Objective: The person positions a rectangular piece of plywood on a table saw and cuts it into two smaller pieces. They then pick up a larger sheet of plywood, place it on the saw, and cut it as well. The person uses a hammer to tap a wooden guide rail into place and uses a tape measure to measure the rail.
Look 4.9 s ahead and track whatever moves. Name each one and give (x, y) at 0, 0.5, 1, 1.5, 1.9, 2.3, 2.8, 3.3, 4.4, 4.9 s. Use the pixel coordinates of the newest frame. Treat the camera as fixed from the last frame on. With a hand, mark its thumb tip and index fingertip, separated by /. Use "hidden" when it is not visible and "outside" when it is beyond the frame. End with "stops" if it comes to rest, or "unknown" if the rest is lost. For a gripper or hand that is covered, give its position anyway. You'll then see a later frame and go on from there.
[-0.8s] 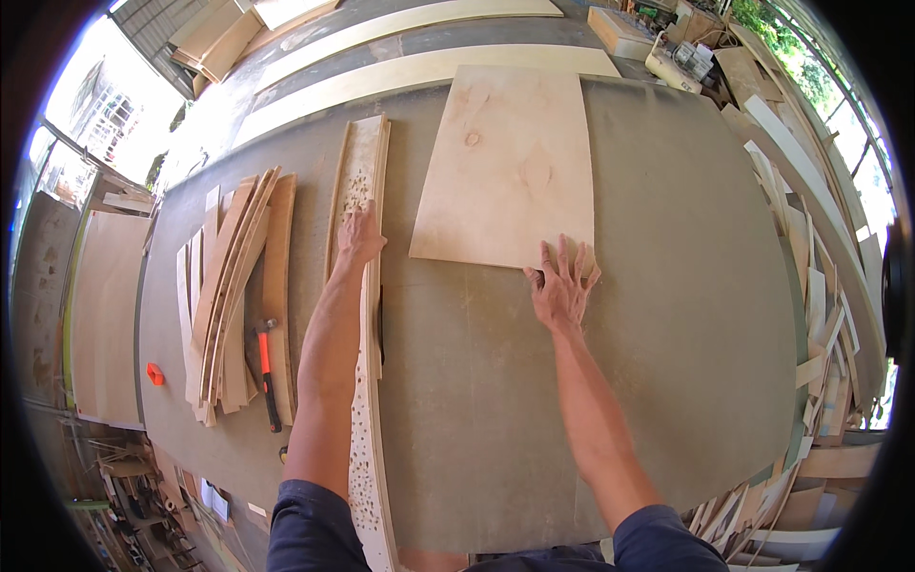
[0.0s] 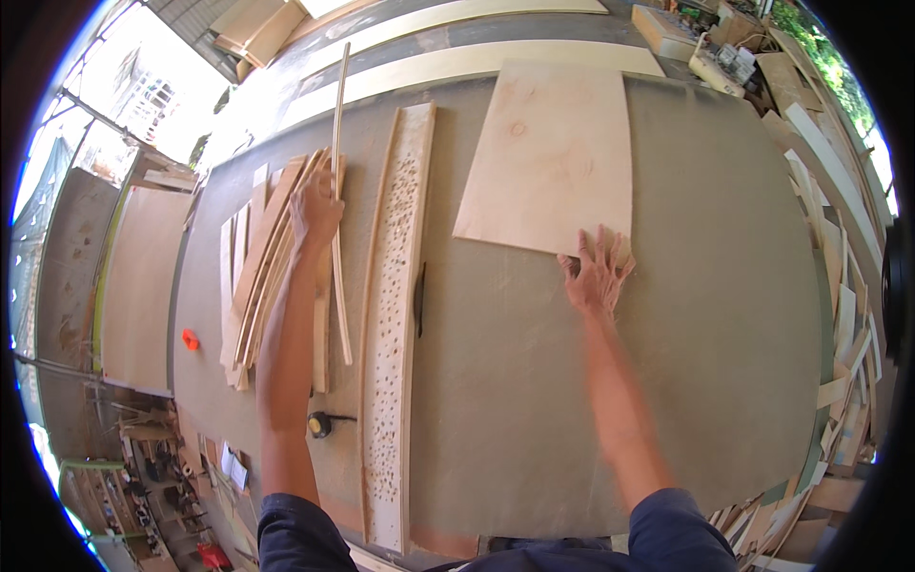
rectangular plywood panel: (552, 153) (556, 156) (553, 156) (561, 152) (561, 161) (603, 251) (584, 418) (515, 509) (495, 483) (497, 466)
thin wooden strip: (336, 200) (348, 364) (345, 386) stops
left hand: (332, 202)/(331, 179) (338, 388)/(331, 374) (487, 462)/(482, 455) (499, 222)/(454, 206) (511, 248)/(462, 221) (548, 374)/(498, 340) (476, 522)/(475, 514) outside (407, 557)/(411, 552) (444, 549)/(445, 552)
right hand: (565, 256)/(584, 233) (582, 268)/(597, 244) (552, 235)/(575, 206) (586, 230)/(615, 209) (595, 238)/(624, 218) (630, 367)/(661, 349) (647, 491)/(655, 490) (585, 563)/(598, 556) (549, 489)/(586, 468) (553, 466)/(590, 444)

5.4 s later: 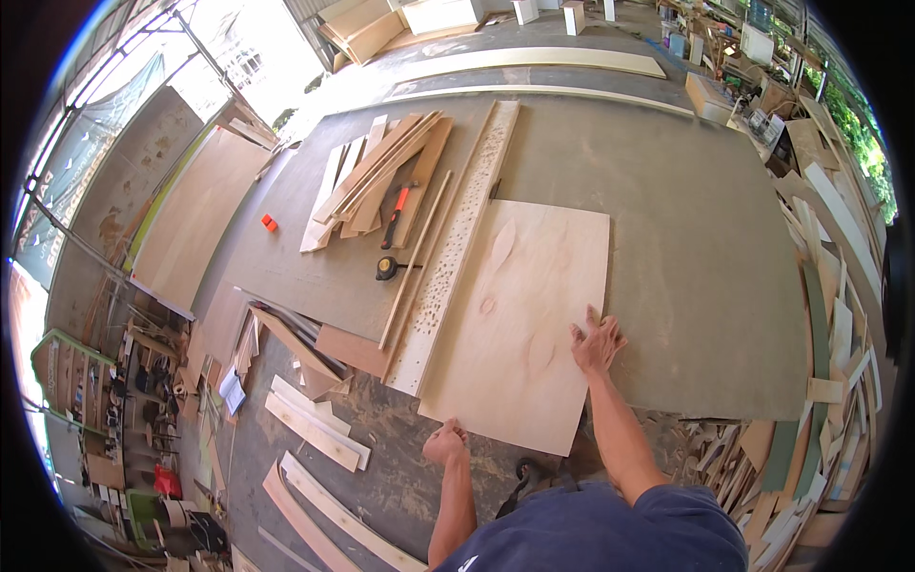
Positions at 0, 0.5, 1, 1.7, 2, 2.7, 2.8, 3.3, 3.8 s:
rectangular plywood panel: (528, 316) (533, 296) (538, 277) (541, 255) (545, 245) (548, 219) (548, 215) (546, 211) (545, 207)
left hand: (451, 417)/(452, 425) (458, 395)/(460, 403) (466, 374)/(466, 383) (475, 349)/(475, 358) (480, 335)/(480, 344) (490, 305)/(487, 312) (491, 301)/(487, 308) (495, 290)/(494, 297) (508, 302)/(516, 278)
right hand: (574, 329)/(592, 308) (578, 307)/(594, 288) (584, 288)/(598, 270) (588, 265)/(601, 248) (590, 254)/(603, 236) (593, 227)/(603, 212) (592, 223)/(602, 208) (575, 265)/(584, 246) (559, 310)/(568, 281)

